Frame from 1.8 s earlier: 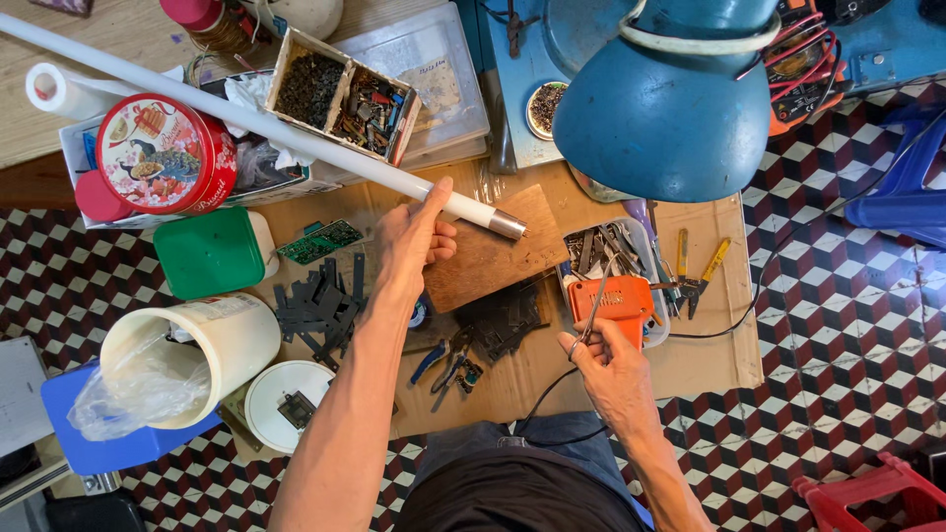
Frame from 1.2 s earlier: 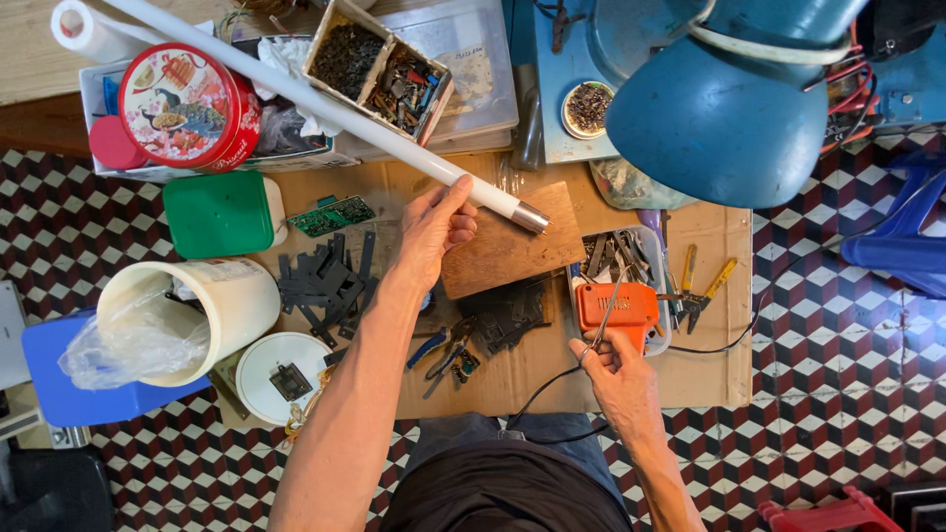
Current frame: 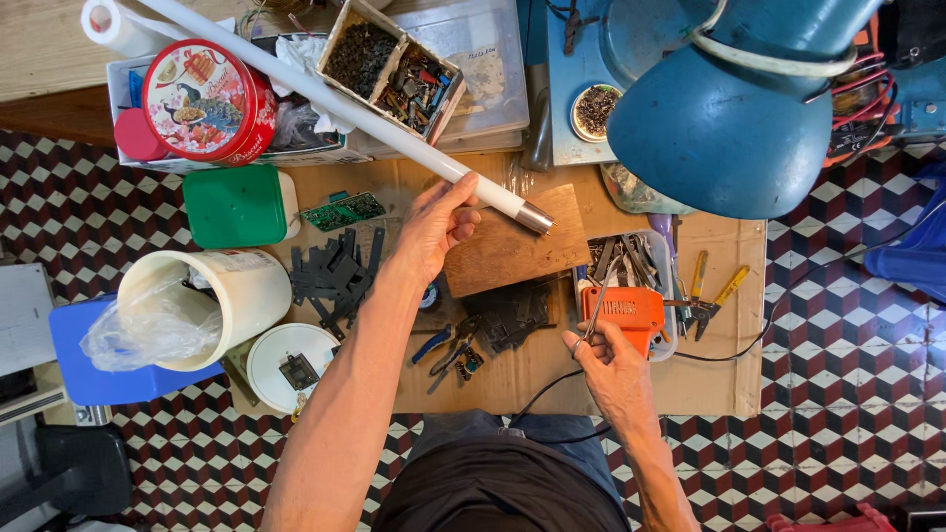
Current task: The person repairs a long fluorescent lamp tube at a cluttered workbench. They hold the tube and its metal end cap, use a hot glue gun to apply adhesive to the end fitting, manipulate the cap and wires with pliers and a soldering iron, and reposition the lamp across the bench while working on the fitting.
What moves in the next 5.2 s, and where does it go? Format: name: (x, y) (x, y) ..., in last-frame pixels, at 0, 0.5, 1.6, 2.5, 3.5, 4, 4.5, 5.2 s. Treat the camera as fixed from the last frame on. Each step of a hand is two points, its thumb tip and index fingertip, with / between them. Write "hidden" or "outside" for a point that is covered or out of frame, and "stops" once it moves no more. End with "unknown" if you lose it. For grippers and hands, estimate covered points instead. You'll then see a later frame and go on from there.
long white lamp tube with metal end caps: (318, 93) (303, 104) (322, 103) (113, 22) (113, 22) (113, 22) (80, 1) outside
steel scissor-handled forceps: (594, 316) (591, 317) (571, 301) (557, 337) hidden hidden hidden hidden
left hand: (470, 180)/(472, 187) (462, 181)/(455, 188) (458, 148)/(451, 171) (342, 253)/(366, 268) (460, 313)/(484, 324) (339, 293)/(374, 289) (272, 260)/(287, 224) (319, 231)/(332, 210)
right hand: (568, 338)/(580, 330) (565, 347)/(577, 344) (547, 330)/(560, 321) (538, 371)/(563, 365) (453, 285)/(460, 286) (400, 194)/(402, 198) (341, 94)/(357, 112) (354, 119)/(348, 72)

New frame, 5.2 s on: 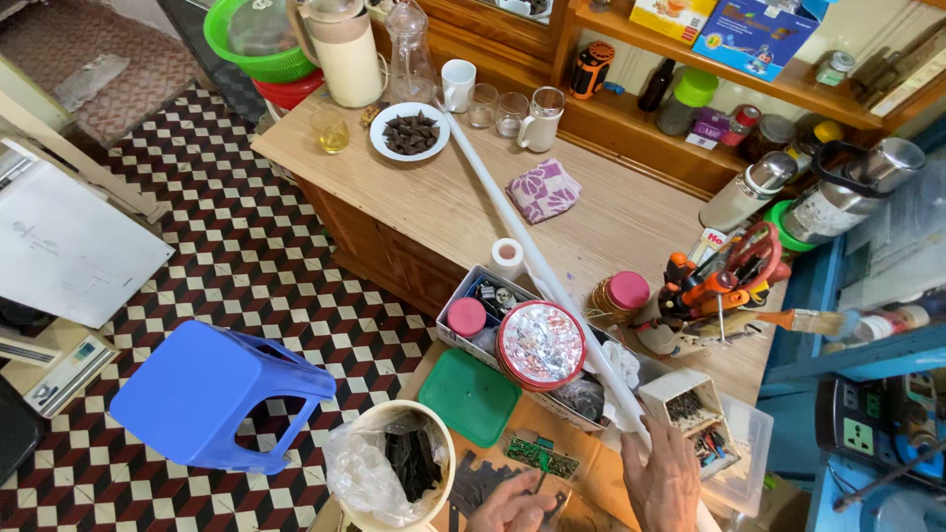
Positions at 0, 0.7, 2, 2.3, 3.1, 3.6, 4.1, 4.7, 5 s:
long white lamp tube with metal end caps: (544, 278) outside stops
left hand: (540, 496)/(535, 469) (584, 502)/(584, 501) (695, 305)/(677, 272) (684, 305)/(671, 273) unknown
right hand: (625, 439)/(645, 412) outside outside outside outside outside outside outside outside

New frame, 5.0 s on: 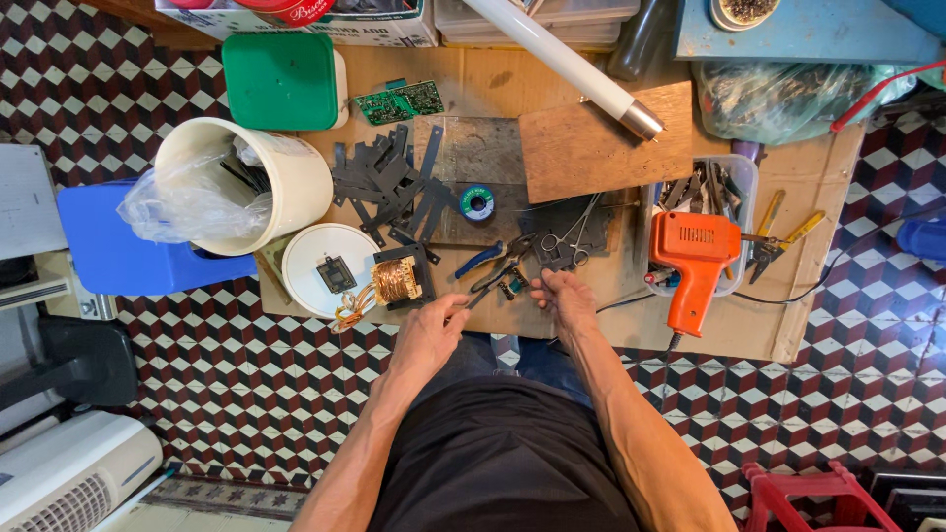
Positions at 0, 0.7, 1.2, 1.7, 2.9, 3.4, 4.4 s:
flat dark metal strip with end holes: hidden (580, 264) (606, 248) (612, 265) (134, 237) (34, 126) outside
left hand: (465, 313)/(465, 298) (484, 327)/(478, 311) (461, 350)/(457, 333) (437, 382)/(436, 364) (72, 259)/(90, 229) outside outside
right hand: (538, 256)/(534, 262) (551, 267)/(546, 271) (586, 243)/(579, 245) (602, 261)/(596, 266) (192, 199)/(199, 196) (158, 127)/(164, 137) outside

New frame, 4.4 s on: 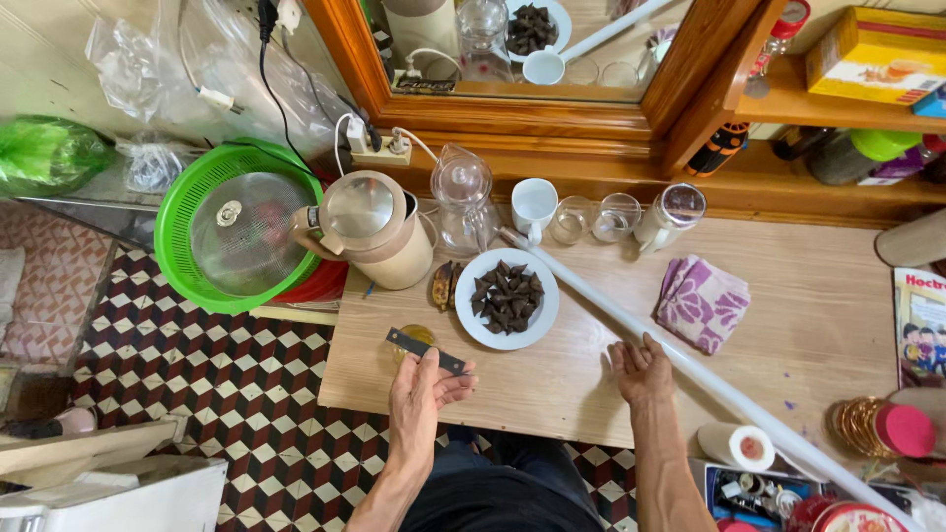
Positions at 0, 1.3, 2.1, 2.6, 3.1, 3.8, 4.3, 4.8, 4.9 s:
long white lamp tube with metal end caps: (709, 381) (702, 407) (716, 419) (718, 427) (722, 428) (728, 427) stops
flat dark metal strip with end holes: (427, 352) (490, 276) (511, 258) (509, 269) (516, 264) (520, 261) stops
left hand: (430, 349)/(445, 357) (503, 285)/(506, 285) (521, 259)/(524, 272) (520, 270)/(525, 279) (525, 267)/(530, 278) (532, 269)/(535, 277) stops
right hand: (645, 323)/(637, 335) (707, 384)/(689, 378) (741, 420)/(724, 417) (742, 430)/(726, 424) (749, 432)/(730, 425) (754, 433)/(738, 427) stops

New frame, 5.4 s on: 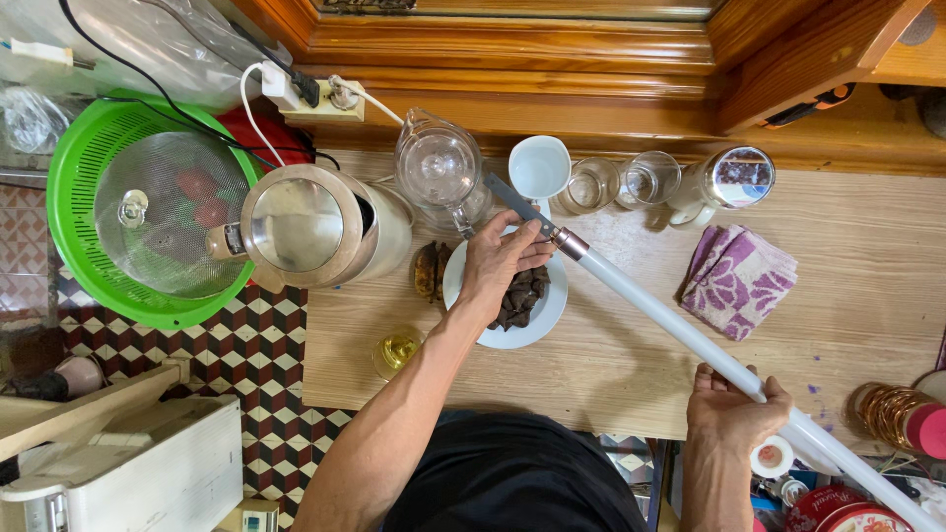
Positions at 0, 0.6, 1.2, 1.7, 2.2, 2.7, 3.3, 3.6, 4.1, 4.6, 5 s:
long white lamp tube with metal end caps: (748, 383) (751, 381) (754, 384) (754, 384) (747, 387) (744, 390) (822, 430) stops
flat dark metal strip with end holes: (520, 205) (522, 204) (521, 206) (519, 206) (517, 208) (491, 258) (586, 319) (642, 397) outside outside outside
left hand: (535, 224)/(537, 222) (539, 230)/(540, 219) (544, 236)/(543, 225) (544, 236)/(542, 221) (542, 238)/(536, 226) (520, 284)/(507, 269) (615, 365)/(601, 340) (653, 454)/(646, 414) outside outside outside
right hand: (774, 384)/(754, 372) (775, 382)/(756, 369) (777, 385)/(757, 374) (779, 385)/(758, 373) (767, 384)/(750, 373) (744, 362)/(724, 351) (715, 374)/(683, 359) (657, 509)/(634, 477) outside outside outside

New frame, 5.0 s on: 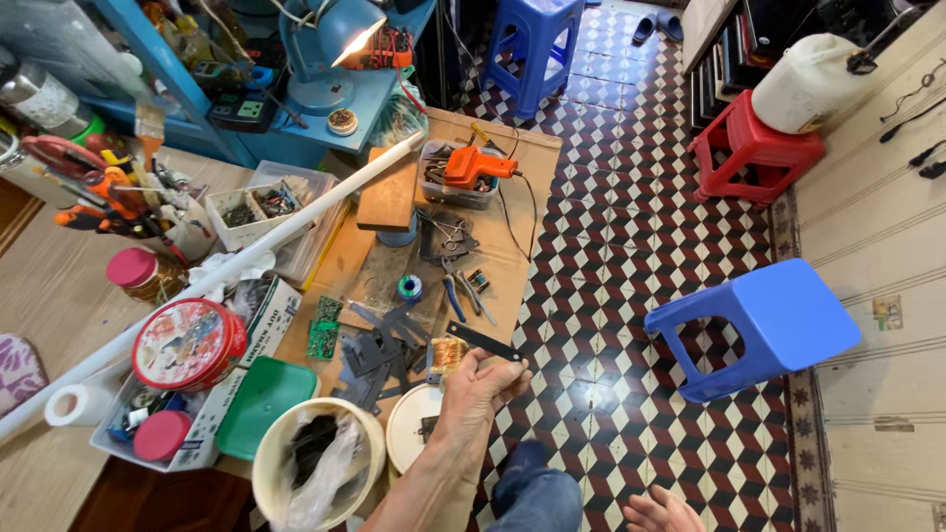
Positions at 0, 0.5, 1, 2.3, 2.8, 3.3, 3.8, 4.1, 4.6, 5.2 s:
long white lamp tube with metal end caps: (229, 275) (229, 275) (229, 275) (281, 307) (288, 308) (295, 303) (295, 290) (298, 288) (300, 286) (306, 284)
flat dark metal strip with end holes: (485, 341) (462, 216) (397, 204) (391, 232) (381, 229) stops
left hand: (515, 365)/(503, 352) (491, 222)/(481, 221) (424, 192)/(414, 199) (402, 207)/(395, 227) (393, 205)/(386, 223) stops
right hand: (667, 478)/(654, 481) (646, 275)/(632, 287) (567, 155)/(559, 169) (390, 196)/(394, 205) (392, 200)/(395, 209) (395, 201)/(396, 207) (390, 193)/(384, 186) stops

